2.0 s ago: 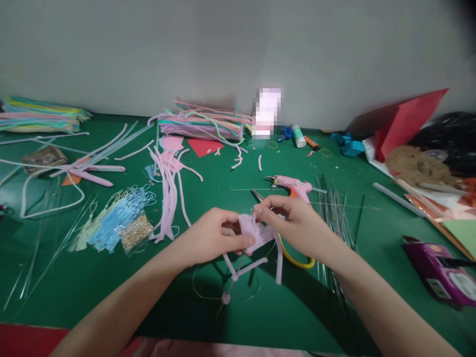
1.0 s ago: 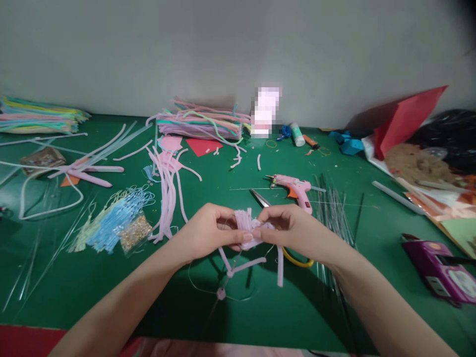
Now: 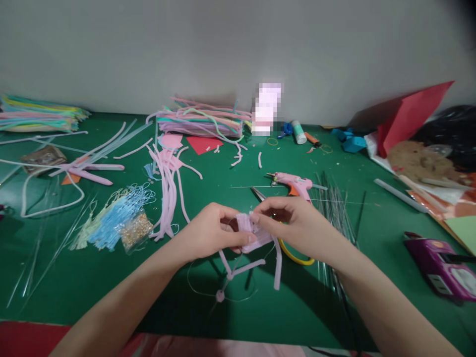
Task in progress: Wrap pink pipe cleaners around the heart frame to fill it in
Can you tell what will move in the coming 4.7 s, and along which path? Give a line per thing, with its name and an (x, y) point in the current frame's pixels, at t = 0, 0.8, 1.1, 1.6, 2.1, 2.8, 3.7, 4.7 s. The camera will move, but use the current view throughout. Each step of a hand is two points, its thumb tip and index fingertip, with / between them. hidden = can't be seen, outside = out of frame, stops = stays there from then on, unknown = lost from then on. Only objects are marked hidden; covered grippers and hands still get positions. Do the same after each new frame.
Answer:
pink pipe cleaner heart on a wire frame: (251, 234) (253, 240) (252, 242) (253, 245) (253, 245) (253, 248) (253, 224) (255, 233)
left hand: (256, 240)/(251, 241) (262, 243)/(252, 238) (260, 235)/(249, 240) (262, 242)/(250, 241) (258, 235)/(252, 236) (252, 239)/(249, 238) (247, 208)/(242, 210) (246, 218)/(241, 227)
right hand: (251, 218)/(252, 227) (249, 218)/(256, 229) (250, 218)/(254, 230) (250, 221)/(253, 233) (247, 224)/(253, 233) (248, 224)/(255, 237) (245, 229)/(250, 224) (244, 234)/(250, 231)

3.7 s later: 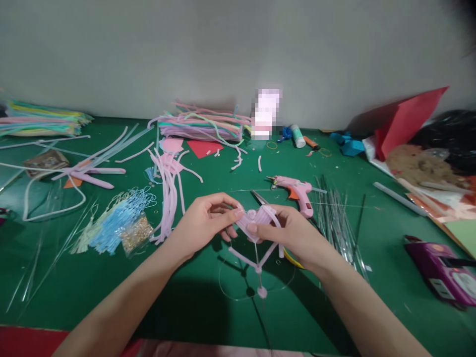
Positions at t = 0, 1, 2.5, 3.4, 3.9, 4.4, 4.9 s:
pink pipe cleaner heart on a wire frame: (254, 228) (255, 237) (258, 237) (259, 237) (260, 242) (261, 250) (265, 252)
left hand: (248, 212)/(242, 214) (246, 222)/(241, 230) (247, 229)/(244, 230) (239, 223)/(247, 227) (239, 219)/(245, 226) (250, 239)/(247, 242) (253, 243)/(248, 246)
right hand: (245, 233)/(250, 228) (245, 237)/(250, 235) (246, 233)/(251, 233) (248, 228)/(248, 230) (249, 233)/(248, 236) (247, 242)/(250, 230) (249, 246)/(254, 236)

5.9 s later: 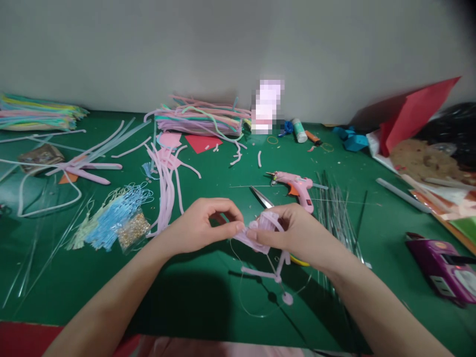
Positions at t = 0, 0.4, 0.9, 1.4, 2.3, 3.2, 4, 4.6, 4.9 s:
pink pipe cleaner heart on a wire frame: (257, 237) (253, 227) (243, 208) (237, 209) (245, 207) (238, 221) (243, 226) (248, 222) (248, 220)
left hand: (246, 226)/(241, 231) (247, 220)/(239, 224) (237, 196)/(238, 205) (242, 205)/(236, 213) (239, 200)/(248, 205) (250, 211)/(247, 210) (255, 221)/(253, 221) (250, 224)/(249, 221) (252, 224)/(250, 219)
right hand: (246, 238)/(266, 243) (254, 222)/(250, 217) (254, 200)/(252, 191) (255, 200)/(253, 195) (271, 201)/(264, 198) (264, 198)/(260, 202) (259, 194)/(268, 210) (267, 188)/(273, 205) (266, 188)/(270, 204)

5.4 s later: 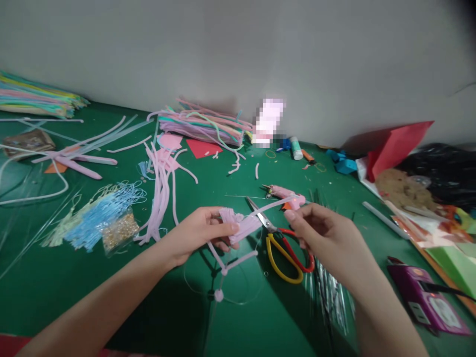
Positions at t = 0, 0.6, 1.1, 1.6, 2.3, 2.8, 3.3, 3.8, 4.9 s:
pink pipe cleaner heart on a wire frame: (240, 227) (241, 230) (242, 234) (225, 219) (247, 210) (244, 212) stops
left hand: (244, 228)/(241, 228) (245, 234)/(243, 234) (247, 246)/(245, 240) (233, 214)/(235, 229) (225, 206)/(235, 215) (243, 229)/(237, 226) (242, 230)/(235, 228) (240, 226)/(234, 225) (246, 240)/(240, 240)
right hand: (285, 212)/(294, 227) (274, 219)/(275, 214) (264, 209)/(258, 208) (232, 231)/(227, 201) (241, 218)/(245, 220) (247, 205)/(248, 215) (240, 207)/(242, 223) (237, 212)/(237, 223) (241, 212)/(244, 217)

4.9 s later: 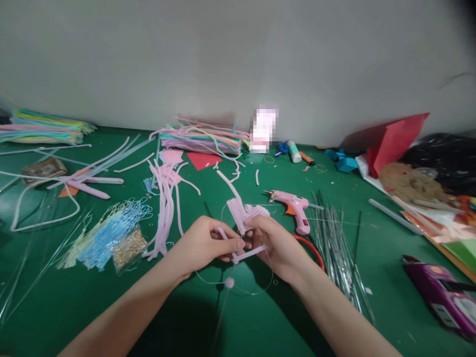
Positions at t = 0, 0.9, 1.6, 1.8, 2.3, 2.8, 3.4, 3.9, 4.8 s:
pink pipe cleaner heart on a wire frame: (243, 220) (243, 222) (238, 233) (236, 236) (240, 242) (237, 240) stops
pink hot glue gun: (293, 204) (293, 204) (293, 204) (293, 204) (293, 204) (293, 204) (293, 204) (291, 203) (271, 204)
left hand: (251, 249)/(245, 250) (251, 250)/(243, 250) (248, 243)/(240, 236) (247, 237)/(242, 235) (248, 247)/(244, 244) (242, 241)/(240, 244) (241, 238)/(239, 240) (242, 239)/(235, 248) (245, 238)/(239, 240)
right hand: (244, 222)/(247, 226) (245, 220)/(251, 228) (238, 232)/(243, 236) (239, 234)/(242, 238) (249, 229)/(253, 239) (253, 227)/(262, 234) (255, 236)/(251, 242) (287, 213)/(306, 223) (253, 229)/(269, 221)

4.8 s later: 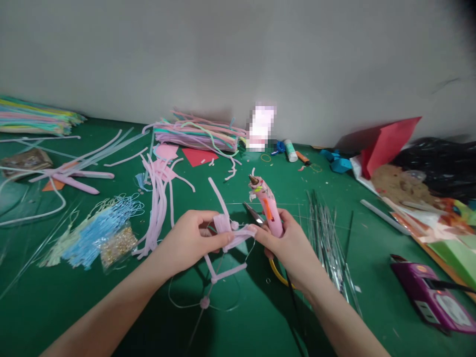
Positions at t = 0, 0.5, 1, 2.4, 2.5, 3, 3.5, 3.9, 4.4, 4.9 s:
pink hot glue gun: (266, 202) (260, 201) (298, 194) (292, 213) (291, 213) (291, 214) (289, 215) (290, 213) (283, 212) (283, 213)
right hand: (247, 227)/(264, 220) (242, 229)/(256, 219) (285, 210)/(303, 212) (297, 230)/(308, 219) (296, 230)/(307, 219) (296, 232)/(304, 220) (294, 233)/(302, 219) (293, 232)/(304, 221) (280, 217)/(301, 214) (257, 240)/(256, 240)

